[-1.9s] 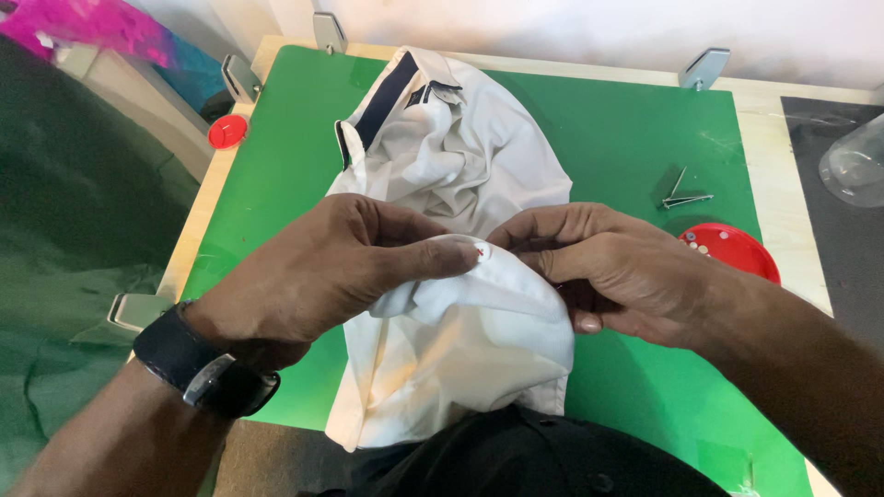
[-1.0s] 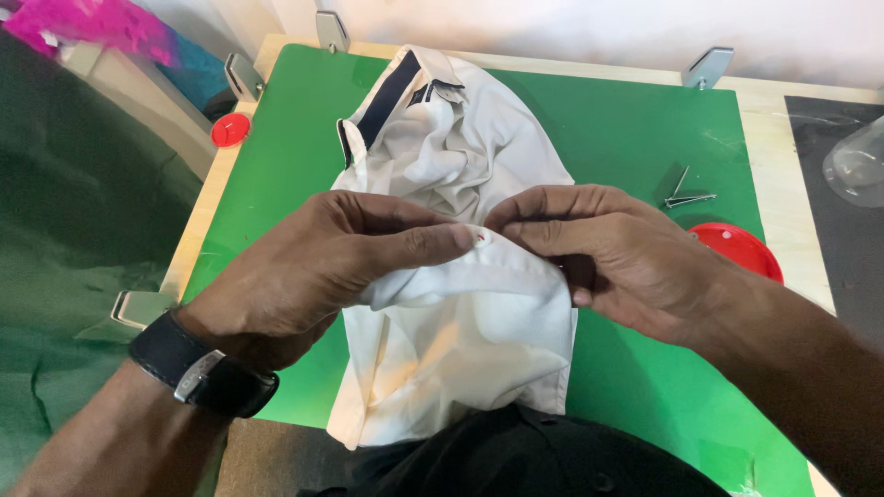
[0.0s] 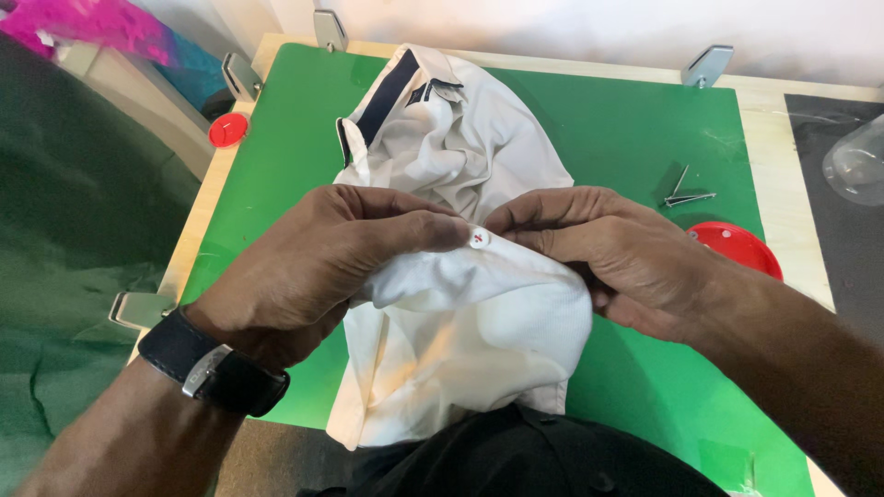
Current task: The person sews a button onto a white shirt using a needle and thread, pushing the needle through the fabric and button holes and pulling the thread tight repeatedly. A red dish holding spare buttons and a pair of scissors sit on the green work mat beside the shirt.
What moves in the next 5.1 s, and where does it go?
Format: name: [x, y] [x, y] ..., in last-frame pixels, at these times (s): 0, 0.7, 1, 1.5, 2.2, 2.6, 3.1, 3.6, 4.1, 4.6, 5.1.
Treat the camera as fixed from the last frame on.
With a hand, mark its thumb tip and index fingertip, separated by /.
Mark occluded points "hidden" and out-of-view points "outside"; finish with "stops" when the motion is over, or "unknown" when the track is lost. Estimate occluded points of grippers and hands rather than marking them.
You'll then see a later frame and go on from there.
left hand: [443, 241]/[454, 240] [457, 232]/[470, 230] [454, 231]/[467, 232] [459, 228]/[462, 229] [462, 230]/[467, 232] [457, 228]/[463, 226] [455, 231]/[461, 230] [455, 232]/[461, 227] [458, 230]/[464, 228] stops
right hand: [513, 240]/[481, 237] [509, 247]/[475, 237] [510, 244]/[472, 237] [511, 237]/[482, 234] [510, 242]/[476, 232] [508, 243]/[477, 236] [509, 243]/[477, 235] [510, 241]/[479, 235] [510, 247]/[474, 234] [515, 245]/[476, 235] [514, 241]/[485, 215]

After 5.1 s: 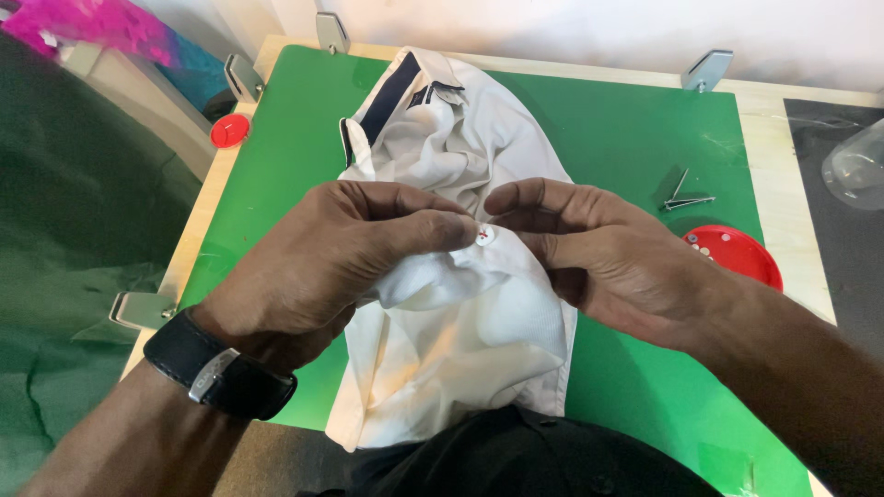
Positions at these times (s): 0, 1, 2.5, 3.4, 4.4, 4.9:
small white button: [483, 235] [484, 236] [454, 204] [463, 202] [464, 192] [450, 188]
sewing needle with red thread: hidden [481, 219] [487, 246] [470, 217] [479, 187] [505, 180]
left hand: [459, 234]/[472, 230] [454, 237]/[467, 231] [435, 202]/[445, 205] [434, 202]/[444, 206] [433, 199]/[454, 198] [431, 191]/[436, 191]
right hand: [515, 242]/[487, 216] [534, 230]/[509, 198] [523, 247]/[479, 249] [479, 225]/[481, 220] [524, 189]/[506, 160] [521, 201]/[494, 221]

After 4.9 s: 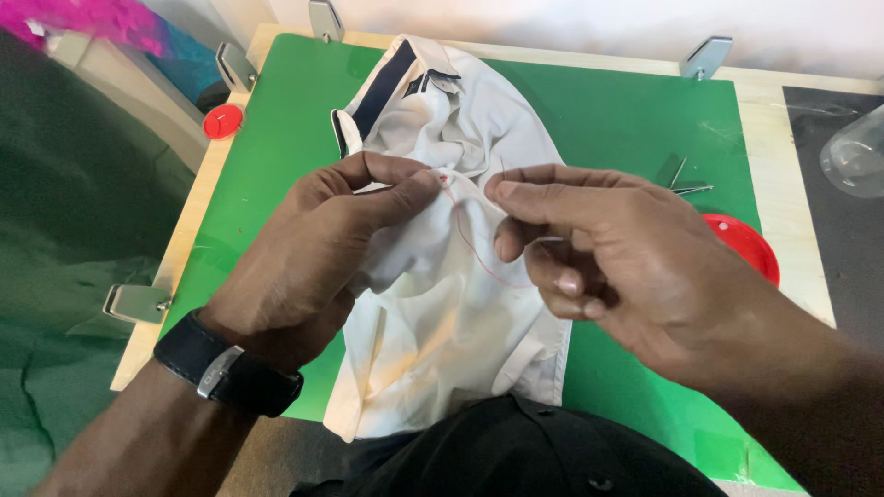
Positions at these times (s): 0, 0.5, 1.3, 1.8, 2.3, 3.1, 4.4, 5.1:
small white button: [445, 179] [450, 183] [439, 180] [447, 178] [451, 180] [448, 186] [462, 208] [465, 209]
sewing needle with red thread: [500, 171] [457, 195] [471, 195] [454, 196] [457, 193] [451, 192] [471, 212] [502, 202]
left hand: [425, 182]/[430, 183] [425, 183]/[432, 190] [414, 175]/[419, 185] [424, 179]/[435, 191] [433, 181]/[435, 180] [432, 189]/[427, 184] [445, 209]/[447, 212] [446, 210]/[445, 213]
right hand: [516, 192]/[490, 213] [469, 210]/[469, 195] [509, 199]/[474, 204] [484, 209]/[462, 227] [487, 201]/[475, 218] [477, 194]/[461, 208] [474, 183]/[448, 200] [511, 184]/[520, 206]

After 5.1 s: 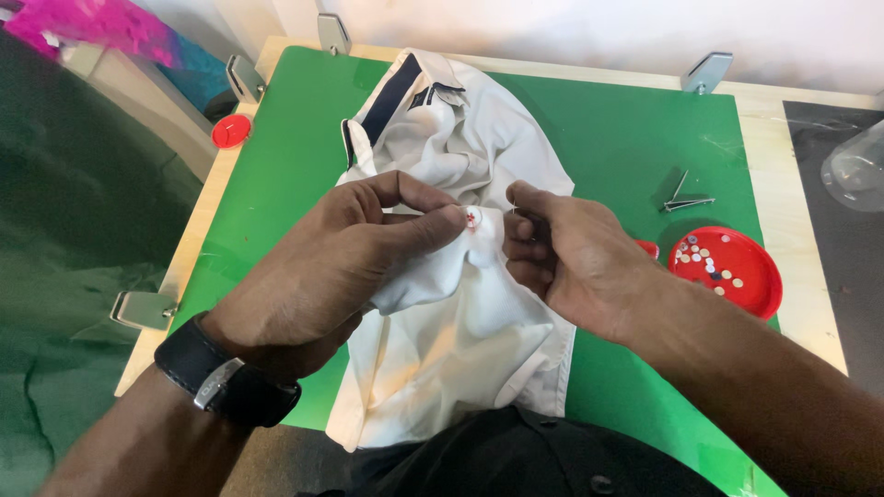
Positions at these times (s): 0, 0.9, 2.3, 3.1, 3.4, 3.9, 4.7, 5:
small white button: [472, 217] [481, 232] [471, 212] [475, 233] [485, 239] [478, 239] stops
sewing needle with red thread: [508, 210] [492, 197] [488, 210] [498, 209] [491, 197] hidden hidden hidden
left hand: [454, 217]/[452, 221] [469, 236]/[461, 220] [450, 207]/[453, 212] [466, 222]/[449, 192] [463, 240]/[434, 190] [458, 238]/[422, 183] [451, 232]/[407, 186] [460, 227]/[416, 179]
right hand: [517, 192]/[526, 213] [521, 197]/[484, 196] [511, 229]/[485, 213] [516, 216]/[488, 206] [509, 190]/[474, 187] [500, 229]/[469, 238] [506, 235]/[476, 245] [509, 237]/[478, 247]

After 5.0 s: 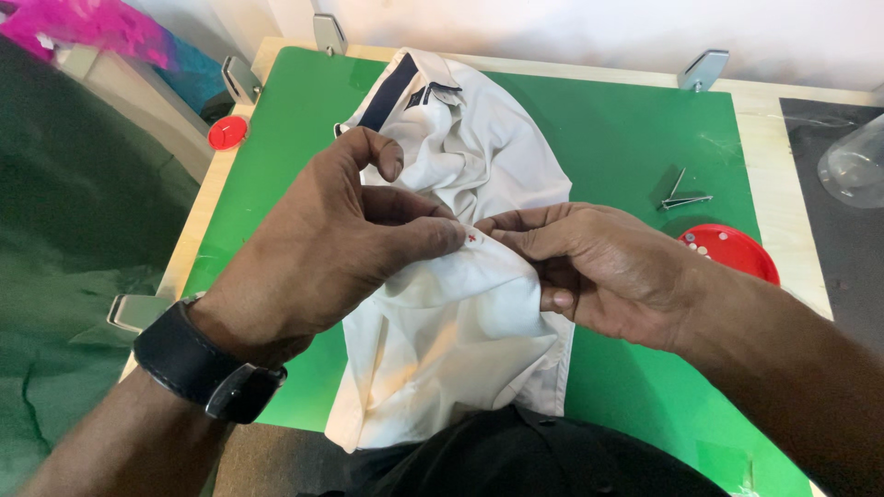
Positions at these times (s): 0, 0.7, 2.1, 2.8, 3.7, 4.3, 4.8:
left hand: [456, 227]/[412, 180] [453, 230]/[409, 187] [459, 228]/[443, 181] [448, 233]/[412, 191] [442, 241]/[416, 190] [431, 237]/[411, 208] [441, 232]/[425, 207]
right hand: [505, 238]/[475, 247] [506, 239]/[476, 248] [509, 225]/[466, 227] [510, 226]/[474, 227] [497, 229]/[466, 221] [508, 226]/[499, 195] [486, 236]/[485, 221]

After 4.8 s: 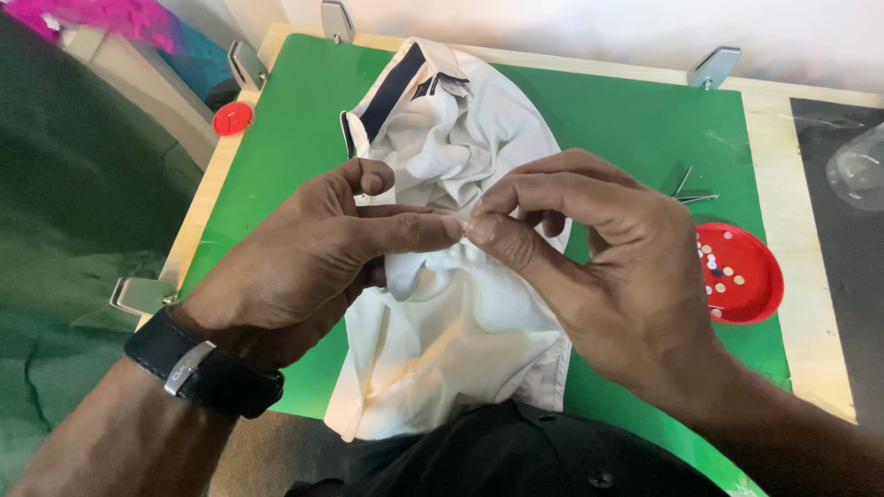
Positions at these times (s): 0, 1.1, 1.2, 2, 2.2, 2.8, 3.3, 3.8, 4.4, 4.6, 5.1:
small white button: [466, 228] [445, 200] [449, 203] [451, 198] [448, 196] [441, 192] [449, 196] [449, 191] [456, 200] [458, 198] [447, 196]
sewing needle with red thread: [467, 224] [486, 200] [474, 214] [458, 212] [476, 193] [460, 215] [453, 213] [453, 209] [458, 205] [462, 203] [444, 194]
left hand: [439, 230]/[424, 205] [418, 196]/[399, 170] [421, 202]/[399, 178] [420, 198]/[394, 179] [418, 199]/[391, 179] [413, 194]/[383, 165] [426, 201]/[388, 158] [425, 196]/[380, 148] [438, 204]/[399, 158] [437, 204]/[398, 159] [429, 199]/[375, 156]
right hand: [484, 235]/[483, 220] [513, 206]/[488, 197] [484, 224]/[467, 214] [472, 225]/[465, 215] [517, 195]/[494, 178] [489, 224]/[459, 242] [487, 218]/[462, 241] [490, 210]/[471, 236] [490, 198]/[468, 221] [491, 201]/[469, 222] [522, 193]/[502, 193]

